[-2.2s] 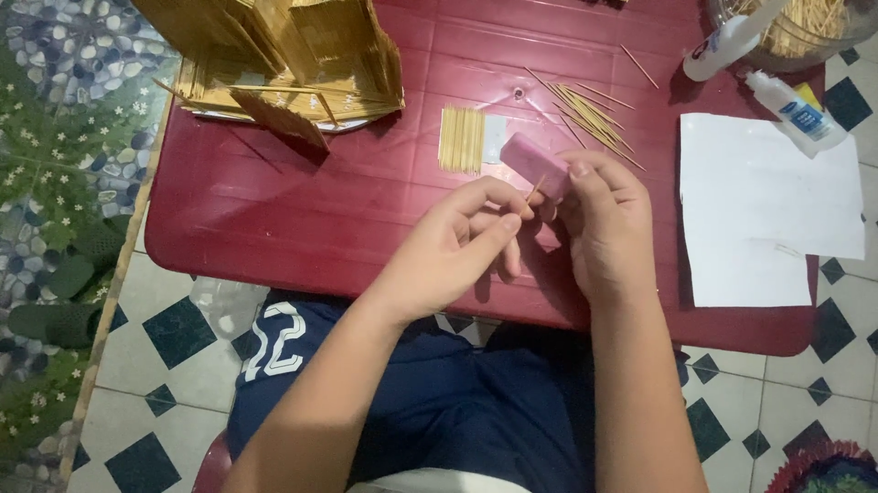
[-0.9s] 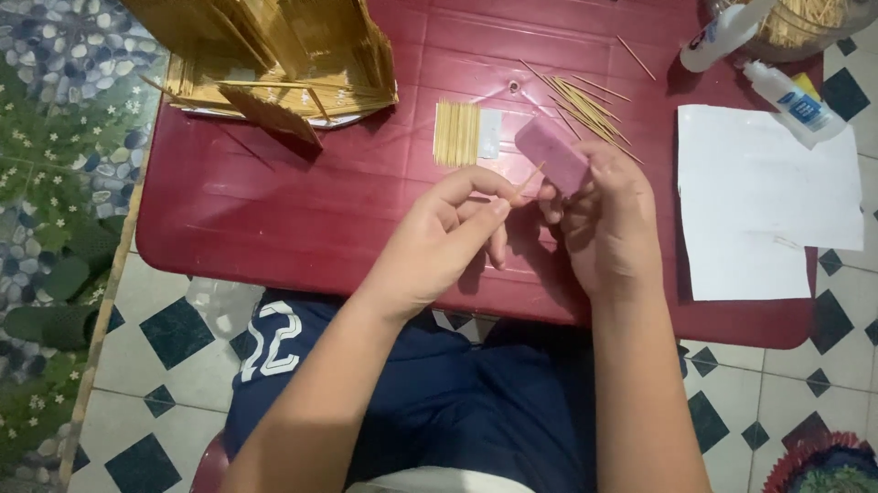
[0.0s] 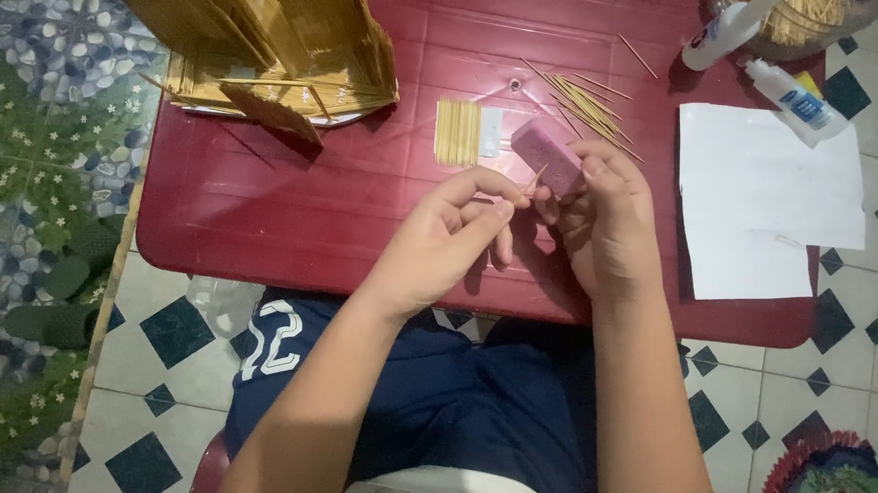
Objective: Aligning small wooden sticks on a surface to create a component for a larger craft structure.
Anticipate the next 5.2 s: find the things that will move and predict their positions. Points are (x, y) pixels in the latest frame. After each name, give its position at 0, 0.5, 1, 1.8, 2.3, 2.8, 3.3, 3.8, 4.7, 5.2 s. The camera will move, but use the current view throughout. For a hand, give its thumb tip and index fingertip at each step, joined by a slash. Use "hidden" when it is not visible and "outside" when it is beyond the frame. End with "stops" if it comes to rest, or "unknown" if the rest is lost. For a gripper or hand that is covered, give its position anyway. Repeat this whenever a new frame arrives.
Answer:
pink sanding block: (546, 156) (539, 157) (537, 155) (544, 159) (566, 131) (535, 147) (564, 129) (543, 145) (534, 142) (525, 147)
wooden toothpick: (535, 179) (537, 178) (532, 177) (531, 191) (527, 189) (519, 188) (518, 186) (518, 177) (513, 172) (506, 176)
right hand: (587, 162)/(570, 155) (574, 165)/(559, 156) (571, 163)/(559, 151) (582, 153)/(565, 151) (569, 159)/(582, 128) (535, 181)/(547, 143) (566, 164)/(569, 132) (551, 175)/(557, 137) (543, 176)/(547, 136) (537, 180)/(538, 139)

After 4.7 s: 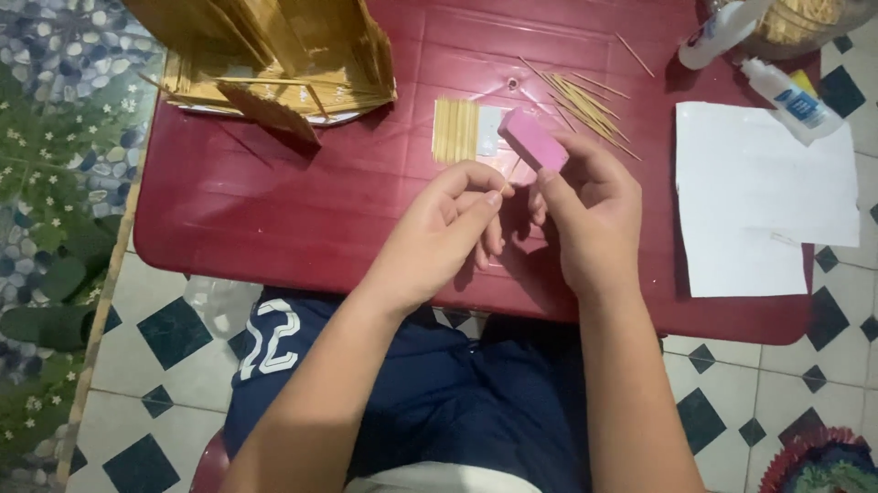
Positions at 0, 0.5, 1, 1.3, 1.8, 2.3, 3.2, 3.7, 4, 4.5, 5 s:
pink sanding block: (532, 142) (523, 148) (526, 144) (519, 156) (531, 151) (546, 152) (518, 146) (541, 127) stops
wooden toothpick: (512, 173) (504, 177) (506, 176) (502, 181) (510, 176) (523, 192) (504, 173) (512, 173) (502, 178) (496, 170) (493, 173)
left hand: (496, 197)/(511, 187) (494, 201)/(508, 191) (493, 199)/(510, 187) (495, 197)/(510, 186) (496, 199)/(512, 189) (498, 200)/(514, 189) (492, 191)/(506, 179) (496, 195)/(513, 182) (488, 185)/(503, 175) (483, 179)/(498, 166) (478, 181)/(491, 171)
right hand: (541, 177)/(545, 137) (535, 180)/(537, 140) (538, 180)/(539, 143) (532, 186)/(535, 148) (543, 182)/(541, 152) (559, 178)/(552, 167) (529, 170)/(541, 138) (546, 164)/(555, 129) (545, 165)/(555, 130) (547, 165)/(552, 132) (541, 162)/(547, 130)

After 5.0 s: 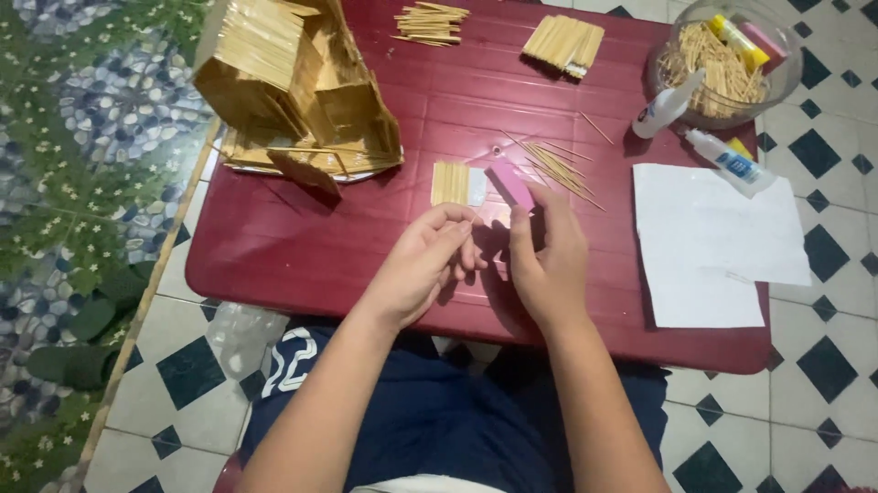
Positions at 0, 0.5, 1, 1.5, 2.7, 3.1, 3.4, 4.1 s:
pink sanding block: (510, 186) (507, 183) (488, 195) (503, 182) (492, 191) (519, 186) stops
left hand: (468, 226)/(479, 218) (470, 227)/(480, 218) (471, 223)/(484, 219) (470, 225)/(485, 220) (469, 229)/(483, 221) (477, 232)/(488, 233) stops

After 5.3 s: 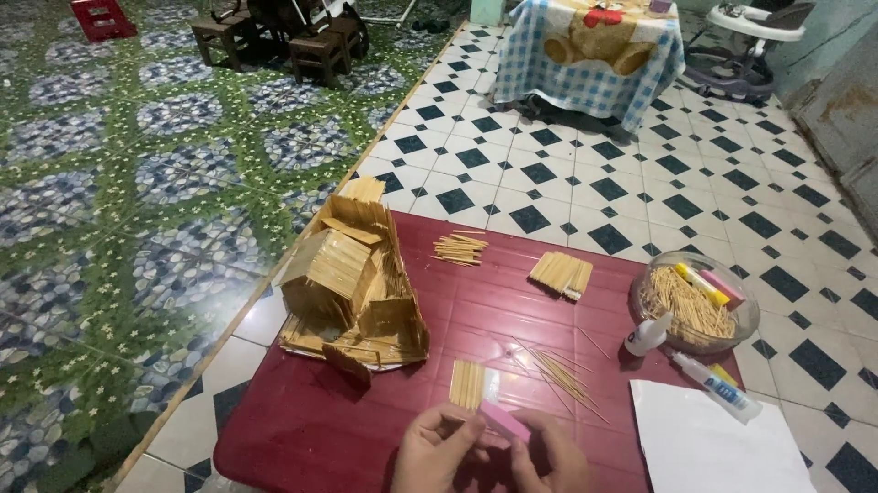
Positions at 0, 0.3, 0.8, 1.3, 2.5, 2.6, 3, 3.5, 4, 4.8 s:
pink sanding block: (503, 420) (511, 409) (517, 404) (496, 402) (533, 391) (520, 400) (504, 403) (506, 398) (515, 401) (493, 409)
wooden toothpick: (476, 410) (472, 406) (483, 403) hidden (498, 413) (497, 412) (495, 415) (493, 406) (493, 413) (491, 427)
left hand: (483, 419)/(479, 427) (465, 408)/(464, 421) (478, 415)/(484, 432) (486, 423)/(491, 434) (491, 427)/(500, 432) (493, 427)/(499, 432) (492, 427)/(501, 431) (487, 424)/(496, 425) (490, 424)/(496, 434) (489, 429)/(498, 426)
right hand: (514, 439)/(508, 420) (518, 432)/(508, 407) (523, 434)/(528, 400) (512, 430)/(517, 397) (535, 422)/(544, 389) (527, 429)/(534, 394) (523, 430)/(528, 395) (517, 429)/(519, 395) (524, 426)/(528, 396) (505, 433)/(508, 403)

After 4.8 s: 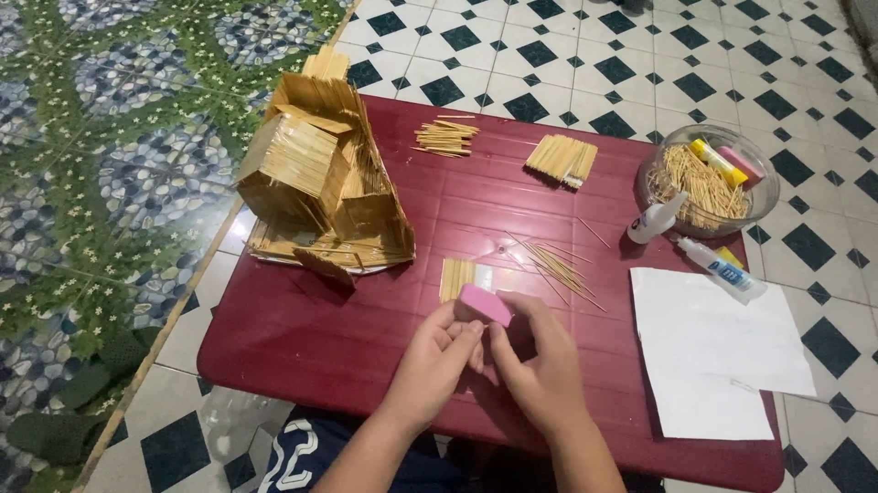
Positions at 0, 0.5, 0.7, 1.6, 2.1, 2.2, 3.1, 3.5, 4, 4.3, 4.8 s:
pink sanding block: (486, 305) (519, 290) (504, 290) (488, 303) (518, 288) (515, 293) (507, 292) (511, 291) (493, 303) (516, 291) (496, 294)
right hand: (498, 327)/(501, 299) (520, 316)/(522, 289) (513, 319)/(518, 289) (508, 325)/(511, 294) (526, 315)/(530, 286) (525, 317)/(526, 288) (516, 317)/(519, 292) (519, 317)/(521, 291) (510, 323)/(513, 297) (523, 317)/(526, 289) (504, 321)/(513, 293)

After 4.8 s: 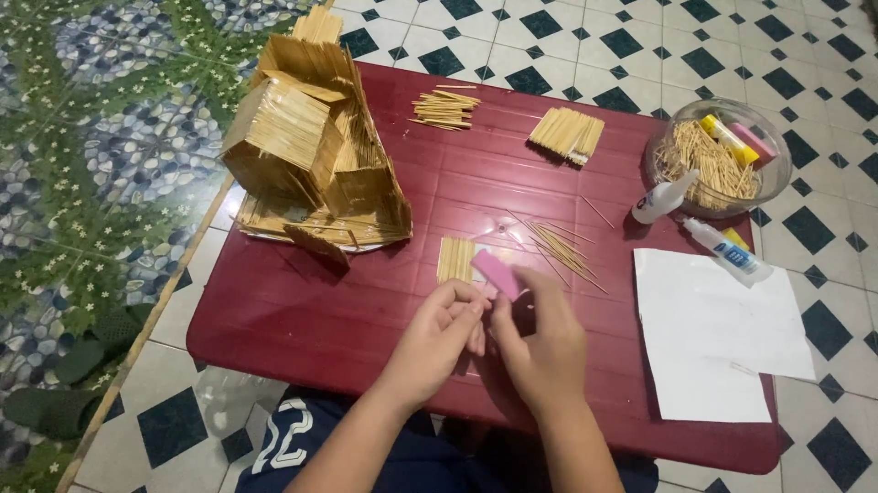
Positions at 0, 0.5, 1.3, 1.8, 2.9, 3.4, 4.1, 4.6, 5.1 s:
pink sanding block: (497, 274) (521, 269) (501, 279) (499, 275) (505, 272) (512, 275) (549, 260) (505, 279) (491, 279)
wooden toothpick: (484, 293) (496, 302) (487, 295) (483, 290) (481, 291) (482, 289) (482, 292) (446, 283) (471, 298)
left hand: (483, 303)/(488, 311) (490, 312)/(494, 319) (480, 306)/(492, 306) (476, 302)/(488, 303) (473, 303)/(488, 301) (475, 301)/(491, 302) (468, 298)/(480, 297) (450, 281)/(447, 279) (489, 308)/(481, 303)
right hand: (504, 301)/(514, 273) (525, 296)/(530, 266) (505, 298)/(519, 269) (502, 299)/(515, 271) (507, 296)/(520, 267) (507, 299)/(521, 268) (551, 287)/(562, 258) (519, 299)/(515, 278) (503, 304)/(501, 278)

